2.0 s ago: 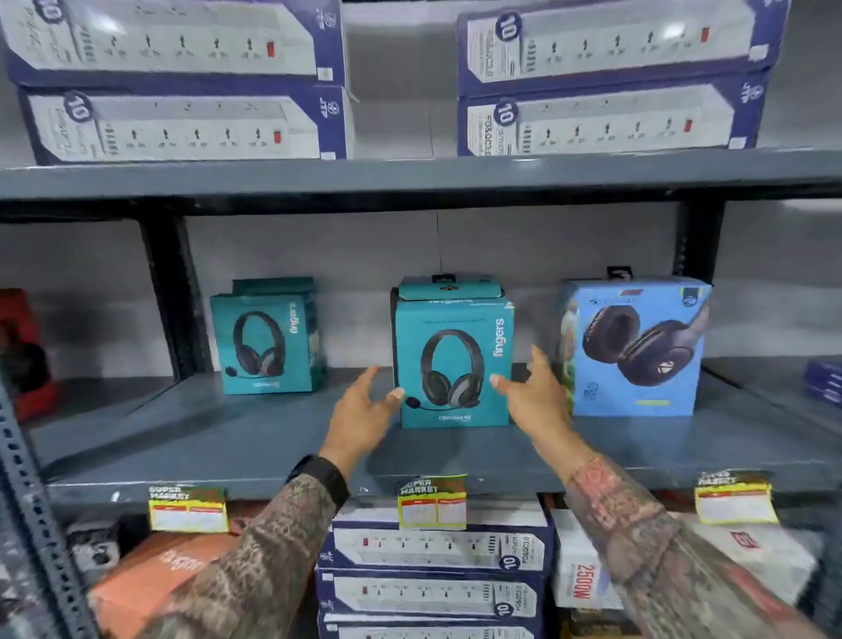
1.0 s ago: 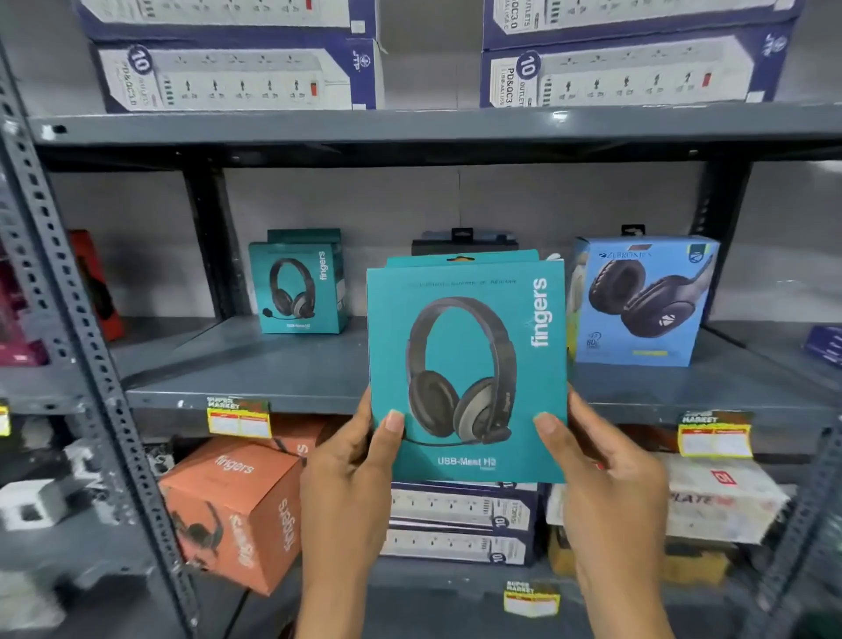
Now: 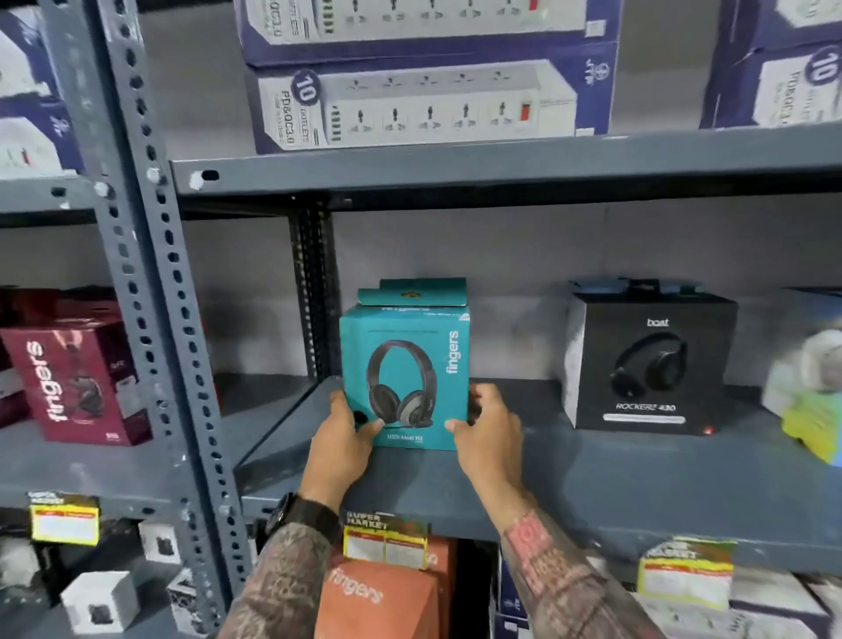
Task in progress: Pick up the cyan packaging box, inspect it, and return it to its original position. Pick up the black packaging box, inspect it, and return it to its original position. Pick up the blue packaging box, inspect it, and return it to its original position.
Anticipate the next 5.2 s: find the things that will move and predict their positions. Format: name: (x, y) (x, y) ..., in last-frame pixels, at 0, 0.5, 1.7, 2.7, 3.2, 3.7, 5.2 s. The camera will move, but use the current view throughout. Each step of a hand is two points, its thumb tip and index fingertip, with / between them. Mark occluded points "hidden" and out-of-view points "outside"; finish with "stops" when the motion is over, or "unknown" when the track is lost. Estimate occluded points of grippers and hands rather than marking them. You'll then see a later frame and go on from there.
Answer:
cyan Fingers headset box: (405, 373) (360, 378) stops
black boAt Rockerz headphone box: (650, 361) (650, 361) (687, 412) (453, 412) (387, 414) stops
blue Zebronics headphone box: (813, 389) (813, 389) (813, 389) (813, 389) (813, 389) (815, 382) (639, 370)
left hand: (377, 424)/(356, 401) (422, 415)/(422, 389) (704, 457)/(650, 410) (450, 474)/(412, 433) (695, 431)/(696, 416) outside/(817, 368) (646, 421)/(619, 374)
right hand: (451, 427)/(462, 399) (564, 405)/(580, 371) outside (553, 453)/(560, 419) outside outside (766, 418)/(772, 404)

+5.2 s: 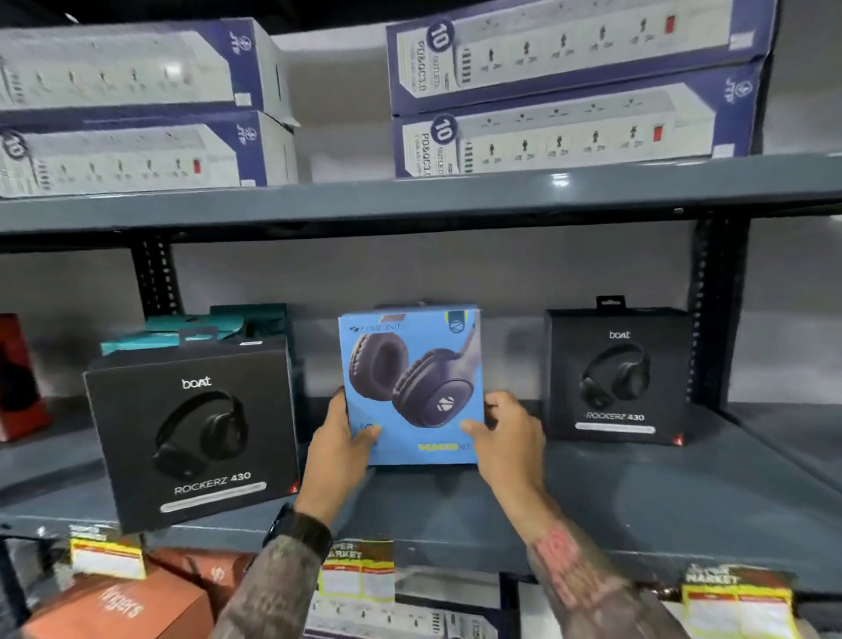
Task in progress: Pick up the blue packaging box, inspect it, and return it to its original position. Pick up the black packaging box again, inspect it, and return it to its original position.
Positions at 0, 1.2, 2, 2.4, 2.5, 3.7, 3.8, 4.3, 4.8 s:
black boAt Rockerz headphone box: (195, 435) (246, 428) (341, 433) (546, 436) (603, 419) (629, 399) (635, 406) (675, 436) (679, 430)
black boAt Rockerz headphone box: (616, 374) (616, 374) (616, 374) (616, 374) (616, 374) (609, 311) (615, 315) (630, 324) (563, 390)
left hand: (371, 433)/(360, 390) (113, 487)/(76, 449) (160, 483)/(149, 431) (442, 468)/(434, 409) (507, 459)/(503, 397) (557, 361)/(581, 380) (561, 369)/(584, 388) (566, 410)/(579, 420) (541, 401)/(545, 419)
right hand: (464, 428)/(474, 415) (257, 462)/(279, 412) (346, 508)/(364, 455) (604, 500)/(621, 454) (667, 481)/(683, 442) (720, 389)/(694, 396) (727, 402)/(698, 399) (760, 419)/(748, 434) (800, 417)/(753, 424)

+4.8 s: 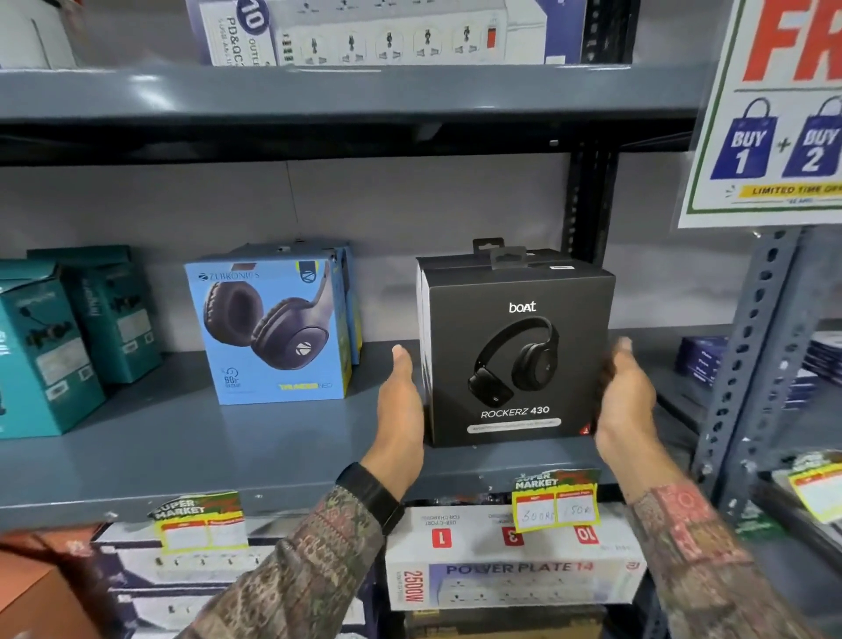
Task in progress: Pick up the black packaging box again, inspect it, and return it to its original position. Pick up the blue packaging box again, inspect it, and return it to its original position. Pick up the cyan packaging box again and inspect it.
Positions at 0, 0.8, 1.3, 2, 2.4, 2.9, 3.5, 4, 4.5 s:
cyan Fingers headset box: (39, 356) (39, 356) (39, 356) (39, 356) (39, 356) (39, 356) (89, 344) (48, 366) (14, 386)
cyan Fingers headset box: (112, 314) (112, 314) (112, 314) (112, 314) (112, 314) (112, 314) (70, 250) (12, 257) outside
blue Zebronics headphone box: (268, 329) (271, 331) (284, 331) (250, 372) (261, 374) stops
blue Zebronics headphone box: (349, 298) (288, 247) (298, 248) (267, 263) (203, 338) stops
left hand: (395, 340)/(412, 357) (166, 286)/(249, 307) (160, 291)/(244, 319) (99, 368)/(183, 371) (59, 378)/(151, 375) outside outside/(30, 349) outside outside
right hand: (620, 339)/(585, 348) (337, 277)/(318, 295) (341, 299)/(327, 319) (339, 362)/(315, 374) (350, 382)/(338, 387) outside/(21, 361) (33, 392)/(79, 351) outside/(18, 389) outside

